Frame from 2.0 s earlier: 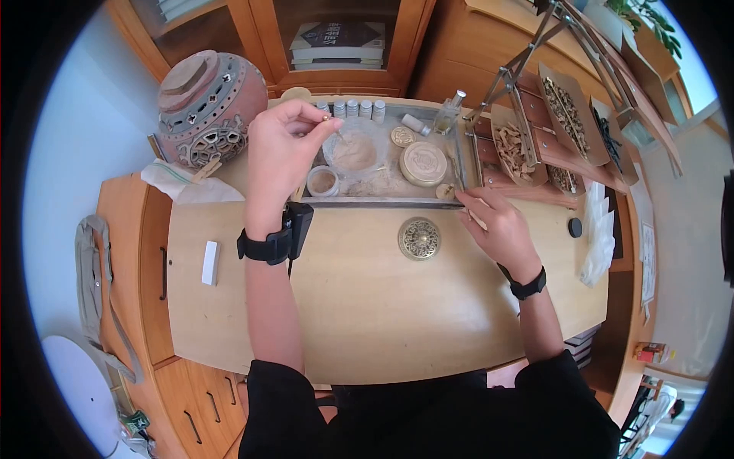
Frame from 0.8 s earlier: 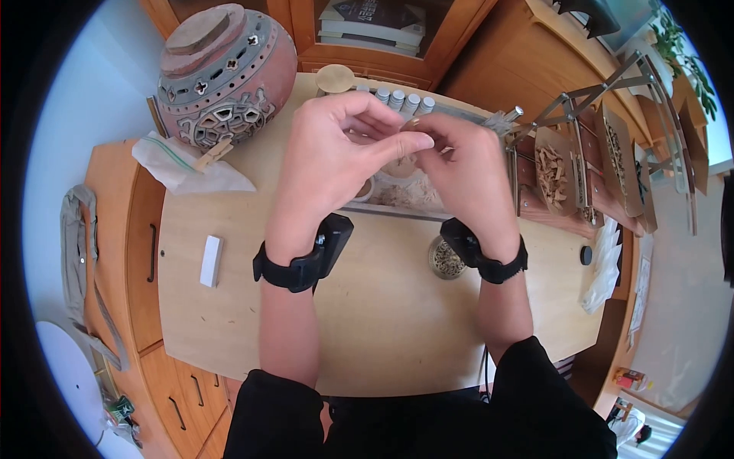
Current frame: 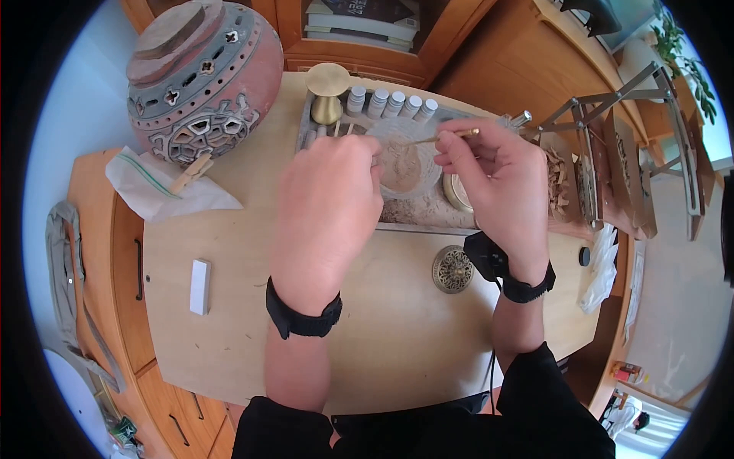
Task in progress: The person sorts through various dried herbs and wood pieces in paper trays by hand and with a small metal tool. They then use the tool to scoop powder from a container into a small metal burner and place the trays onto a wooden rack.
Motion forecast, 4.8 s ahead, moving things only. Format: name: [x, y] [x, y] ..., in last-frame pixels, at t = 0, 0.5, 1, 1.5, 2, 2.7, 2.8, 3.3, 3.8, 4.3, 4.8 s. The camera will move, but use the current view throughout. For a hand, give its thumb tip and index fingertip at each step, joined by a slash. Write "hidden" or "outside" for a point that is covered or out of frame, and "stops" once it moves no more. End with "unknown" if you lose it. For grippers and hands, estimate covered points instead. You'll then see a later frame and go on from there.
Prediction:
small brass spoon: [436, 139] [444, 171] [440, 166] [426, 156] [426, 160] [427, 165] [429, 156] [441, 158] [441, 154] [439, 162] [435, 148]
left hand: [371, 170]/[369, 154] [363, 168]/[362, 143] [365, 175]/[362, 148] [362, 162]/[364, 147] [365, 173]/[362, 144] [372, 180]/[363, 143] [372, 179]/[361, 142] [379, 191]/[364, 146] [375, 191]/[365, 145] unknown
right hand: [450, 142]/[443, 133] [454, 174]/[446, 163] [454, 169]/[447, 160] [441, 162]/[433, 152] [439, 161]/[430, 149] [437, 161]/[434, 159] [444, 151]/[442, 147] [456, 150]/[454, 145] [453, 149]/[450, 143] [447, 156]/[444, 150] [448, 144]/[446, 136]

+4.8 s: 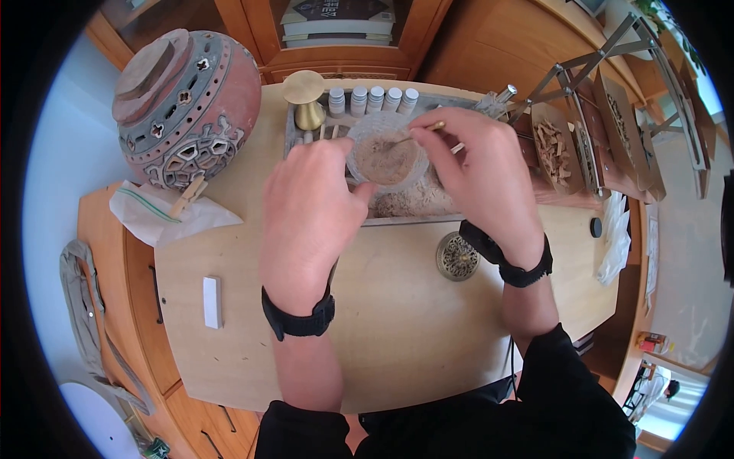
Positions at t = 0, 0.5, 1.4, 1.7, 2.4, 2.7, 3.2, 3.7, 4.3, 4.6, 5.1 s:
small brass spoon: [413, 137] [413, 133] [437, 126] [451, 125] [449, 133] [439, 140] [429, 170] [427, 180] [429, 160] [437, 134] [414, 167]
right hand: [425, 131]/[423, 123] [425, 132]/[422, 121] [451, 120]/[450, 115] [466, 121]/[463, 115] [461, 132]/[457, 122] [448, 138]/[442, 129] [440, 172]/[435, 163] [438, 186]/[433, 177] [444, 154]/[434, 149] [444, 137]/[440, 128] [424, 165]/[420, 156]

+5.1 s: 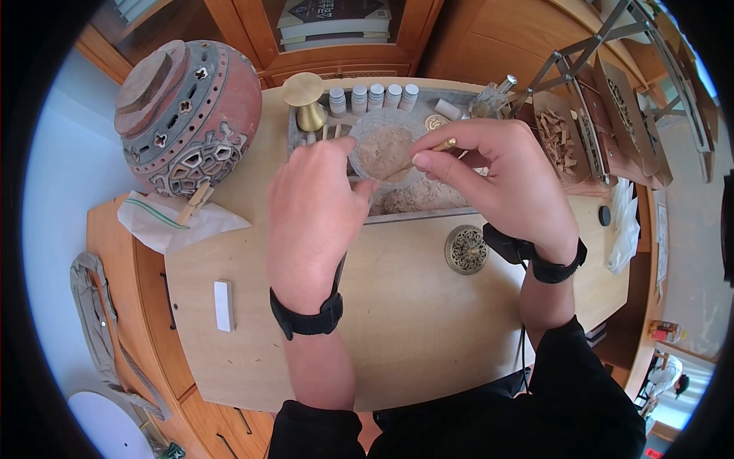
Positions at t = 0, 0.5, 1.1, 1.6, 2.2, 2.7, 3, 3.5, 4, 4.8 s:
small brass spoon: [416, 162] [413, 168] [413, 158] [405, 155] [416, 138] [400, 146] [424, 139] [431, 133] [422, 132] [434, 128]
right hand: [426, 160]/[422, 151] [422, 168]/[417, 158] [424, 156]/[421, 148] [415, 154]/[410, 147] [422, 136]/[423, 131] [415, 144]/[410, 138] [433, 132]/[430, 123] [445, 134]/[438, 125] [429, 135]/[425, 127] [440, 123]/[444, 120]

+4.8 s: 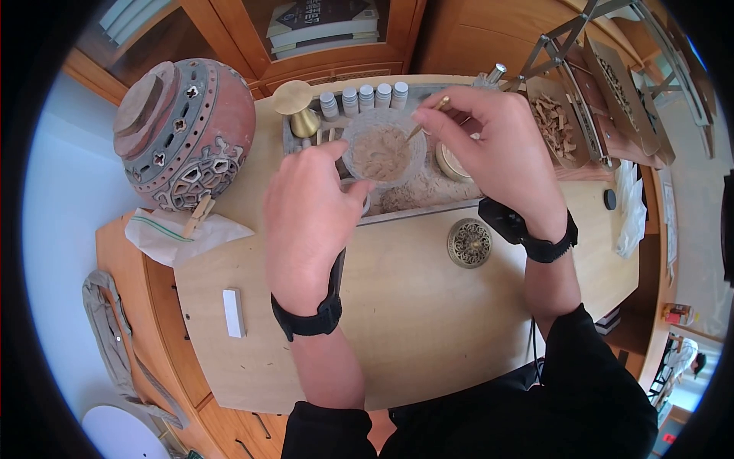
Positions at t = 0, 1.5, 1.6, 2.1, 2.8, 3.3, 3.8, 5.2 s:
small brass spoon: [421, 124] [355, 192] [355, 192] [367, 192] [366, 179] [372, 174] [370, 190] [367, 175]
left hand: [362, 187]/[339, 147] [327, 190]/[316, 179] [327, 190]/[317, 179] [327, 190]/[320, 179] [326, 190]/[326, 187] [327, 192]/[323, 180] stops
right hand: [426, 119]/[430, 115] [364, 197]/[371, 194] [364, 198]/[364, 192] [369, 190]/[373, 188] [368, 187]/[365, 179] [375, 150]/[380, 171] [371, 200]/[378, 193] [368, 167]/[368, 175]

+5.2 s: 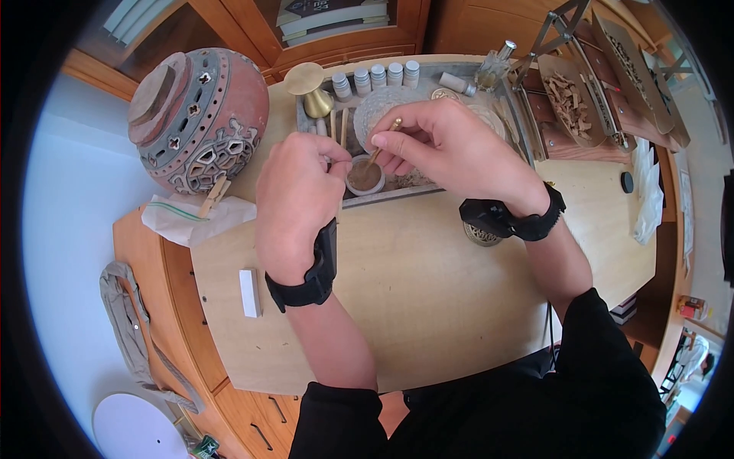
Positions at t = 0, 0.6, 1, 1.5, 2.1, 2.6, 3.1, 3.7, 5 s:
small brass spoon: [380, 149] [393, 134] [404, 124] [408, 116] [519, 101] [472, 183] [446, 149] [454, 168] [454, 168]
left hand: [341, 166]/[336, 157] [342, 167]/[337, 157] [340, 166]/[340, 163] [341, 167]/[336, 158] [343, 165]/[335, 155] [364, 158]/[338, 142] [365, 155]/[336, 134] [393, 127]/[363, 119] [520, 260]/[518, 265]
right hand: [380, 141]/[381, 150] [403, 101]/[396, 125] [414, 92]/[405, 118] [413, 108]/[402, 123] [538, 106]/[505, 104] [501, 224]/[486, 206] [467, 206]/[458, 183] [572, 187]/[568, 168] [552, 194]/[560, 179]

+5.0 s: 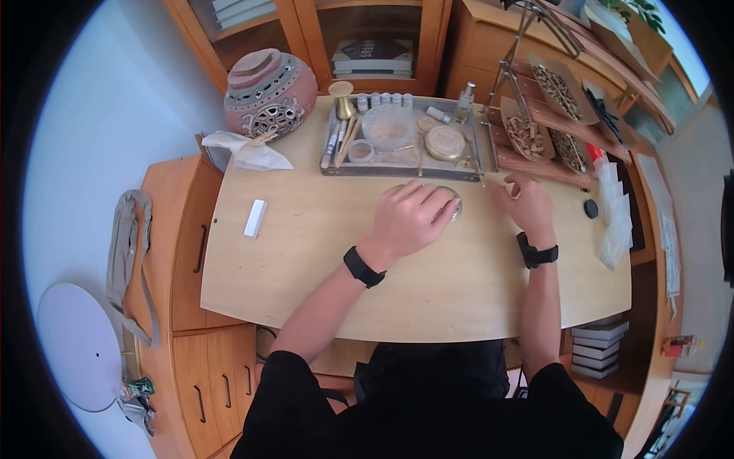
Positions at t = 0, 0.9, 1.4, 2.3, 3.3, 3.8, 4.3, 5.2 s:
small brass spoon: [420, 156] [420, 156] [420, 156] [420, 156] [415, 152] [423, 149] [415, 116] [412, 120]
left hand: [450, 199]/[446, 198] [356, 170]/[324, 162] [288, 137]/[284, 163] [297, 152]/[297, 170] [281, 155]/[292, 171] [284, 154]/[295, 166] stops
right hand: [500, 190]/[509, 183] [505, 176]/[511, 180] [509, 176]/[514, 178] [505, 178]/[510, 175] [418, 170]/[413, 162] [431, 154]/[428, 148] [426, 111]/[423, 106] [437, 112]/[430, 113]

